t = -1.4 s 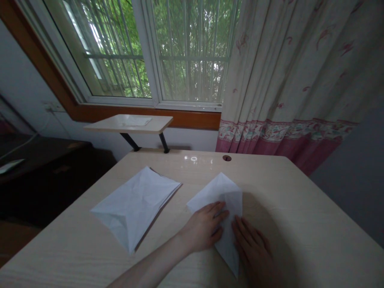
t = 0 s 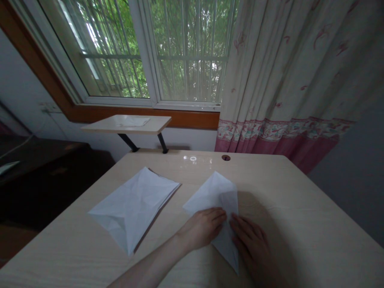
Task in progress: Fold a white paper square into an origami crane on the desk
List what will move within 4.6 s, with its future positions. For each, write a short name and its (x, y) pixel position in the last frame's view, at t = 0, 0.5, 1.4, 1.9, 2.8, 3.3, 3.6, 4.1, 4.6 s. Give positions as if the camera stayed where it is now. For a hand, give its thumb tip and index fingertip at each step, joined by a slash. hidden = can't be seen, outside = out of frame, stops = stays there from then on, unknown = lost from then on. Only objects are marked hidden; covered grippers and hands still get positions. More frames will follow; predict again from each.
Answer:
right hand: (238, 238)/(229, 223) (245, 231)/(241, 231) (248, 220)/(242, 221) (250, 221)/(239, 219) (246, 233)/(238, 238) (246, 254)/(237, 255) (242, 260)/(236, 264) (244, 267)/(238, 273) (246, 265)/(236, 267)

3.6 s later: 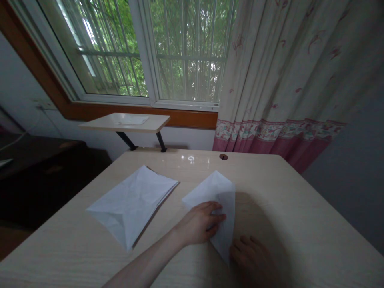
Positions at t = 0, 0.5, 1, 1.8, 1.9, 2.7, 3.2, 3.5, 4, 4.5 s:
right hand: (237, 254)/(232, 258) (239, 261)/(233, 267) (241, 259)/(232, 261) (238, 217)/(237, 222) (237, 216)/(237, 221) (236, 232)/(232, 238) (236, 249)/(231, 253) (237, 260)/(232, 262) (236, 265)/(233, 270) (240, 225)/(231, 222)

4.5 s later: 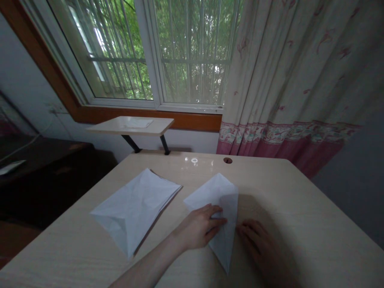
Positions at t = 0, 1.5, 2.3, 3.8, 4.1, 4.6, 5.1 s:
white origami paper square: (218, 213) (219, 211) (223, 211) (223, 202) (226, 203) stops
left hand: (217, 230)/(229, 223) (217, 233)/(230, 224) (227, 280)/(239, 238) (216, 206)/(211, 214) (213, 201)/(207, 212) (211, 198)/(206, 209) (221, 223)/(226, 220)
right hand: (246, 235)/(236, 230) (248, 235)/(238, 223) (254, 238)/(239, 220) (244, 236)/(235, 229) (245, 233)/(240, 236) (247, 232)/(245, 237) (243, 231)/(240, 237)

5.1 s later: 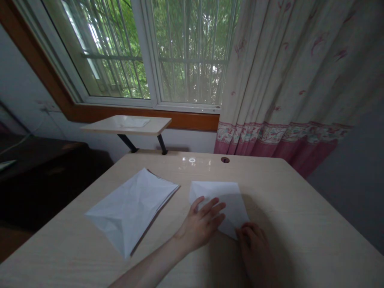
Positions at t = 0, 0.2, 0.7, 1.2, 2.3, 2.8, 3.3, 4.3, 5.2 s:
left hand: (219, 222)/(224, 219) (220, 224)/(222, 220) (220, 224)/(223, 218) (219, 222)/(222, 216) (215, 223)/(222, 215) (215, 224)/(221, 215) (212, 221)/(217, 202) (213, 224)/(214, 194) (212, 222)/(214, 194)
right hand: (240, 229)/(237, 235) (240, 230)/(236, 235) (239, 236)/(232, 225) (230, 246)/(223, 229) (232, 253)/(220, 234) (235, 246)/(224, 234) (229, 223)/(229, 228) (215, 223)/(222, 227) (227, 234)/(226, 240)

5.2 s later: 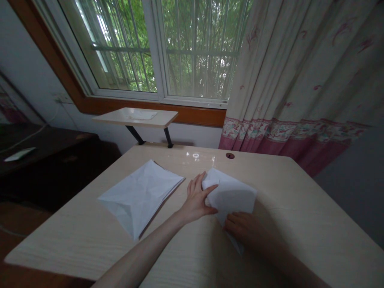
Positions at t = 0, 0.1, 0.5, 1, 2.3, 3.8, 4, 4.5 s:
right hand: (230, 226)/(228, 231) (231, 227)/(228, 232) (236, 233)/(232, 238) (239, 237)/(236, 243) (249, 251)/(242, 253) (249, 240)/(236, 228) (250, 238)/(239, 223) (251, 239)/(240, 221)

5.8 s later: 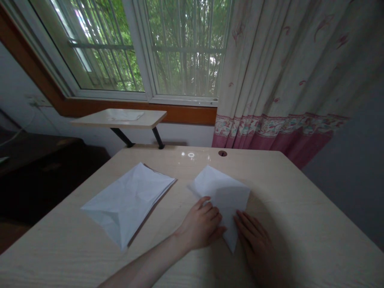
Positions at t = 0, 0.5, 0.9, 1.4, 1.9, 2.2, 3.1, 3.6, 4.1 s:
left hand: (225, 229)/(221, 222) (216, 220)/(217, 208) (216, 220)/(218, 200) (210, 208)/(211, 194) (209, 207)/(211, 195) (208, 210)/(219, 205) (222, 242)/(225, 214) (221, 241)/(226, 215) (220, 234)/(223, 221)
right hand: (244, 235)/(234, 220) (242, 234)/(233, 220) (242, 235)/(233, 221) (242, 241)/(231, 226) (252, 233)/(242, 220) (251, 233)/(243, 218) (252, 231)/(254, 212) (252, 232)/(248, 213) (256, 230)/(253, 214)

